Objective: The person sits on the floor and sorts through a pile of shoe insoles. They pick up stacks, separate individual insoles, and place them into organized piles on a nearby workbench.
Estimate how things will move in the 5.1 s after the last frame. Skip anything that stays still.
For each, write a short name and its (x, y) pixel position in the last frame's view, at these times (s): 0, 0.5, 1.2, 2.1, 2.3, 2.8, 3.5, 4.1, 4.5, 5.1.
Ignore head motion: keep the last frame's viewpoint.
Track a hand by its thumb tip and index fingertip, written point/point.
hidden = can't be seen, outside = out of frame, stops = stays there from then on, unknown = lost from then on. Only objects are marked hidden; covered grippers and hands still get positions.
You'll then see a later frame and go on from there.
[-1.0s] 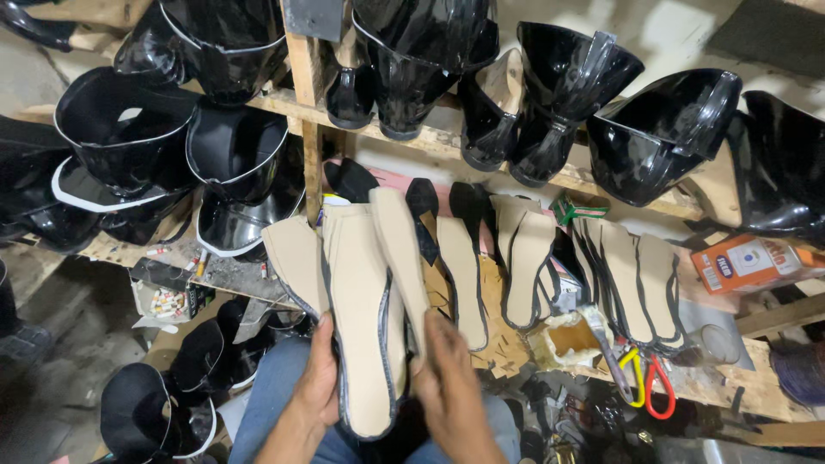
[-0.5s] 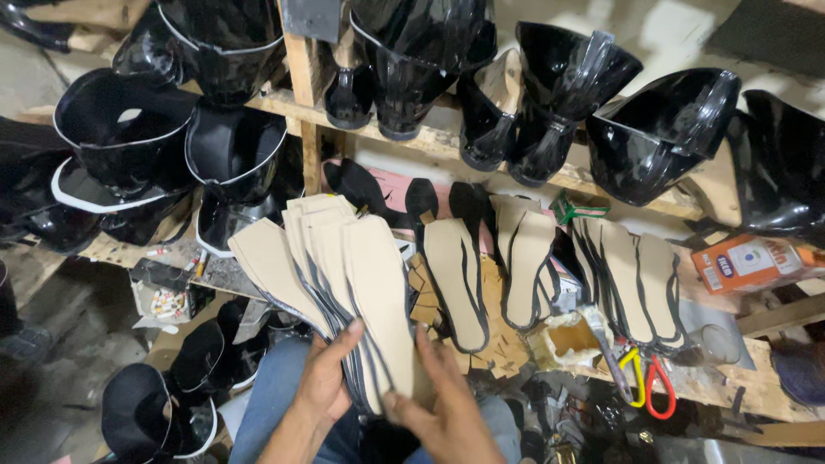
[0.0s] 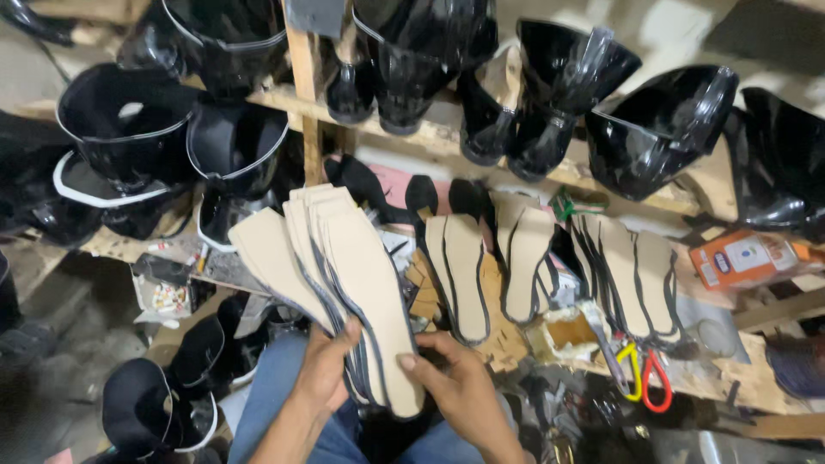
stack of beige insoles: (322, 290) (325, 290) (330, 291) (336, 294) (336, 293) (349, 302) (362, 314) (388, 347) (386, 310) (407, 276)
beige insole with black edging: (375, 309) (381, 308) (383, 303) (458, 282) (460, 287) hidden hidden hidden hidden hidden
beige insole with black edging: hidden hidden hidden (373, 304) (395, 304) (478, 278) (478, 278) (478, 278) hidden hidden
beige insole with black edging: hidden hidden hidden hidden hidden (383, 305) (431, 281) (448, 276) (459, 277) (475, 273)
left hand: (358, 320)/(366, 300) (373, 332)/(379, 312) (370, 321)/(373, 301) (349, 304)/(382, 302) (347, 308)/(370, 299) (362, 308)/(379, 301) (309, 306)/(410, 324) (408, 380)/(398, 347) (400, 323)/(400, 320) (394, 281)/(401, 258)
right hand: (416, 355)/(418, 343) (423, 347)/(431, 336) (405, 358)/(409, 347) (461, 319)/(482, 302) (413, 355)/(416, 348) (407, 367)/(414, 351) (434, 320)/(435, 324) (447, 315)/(444, 312) (487, 308)/(502, 282) (422, 355)/(432, 326)

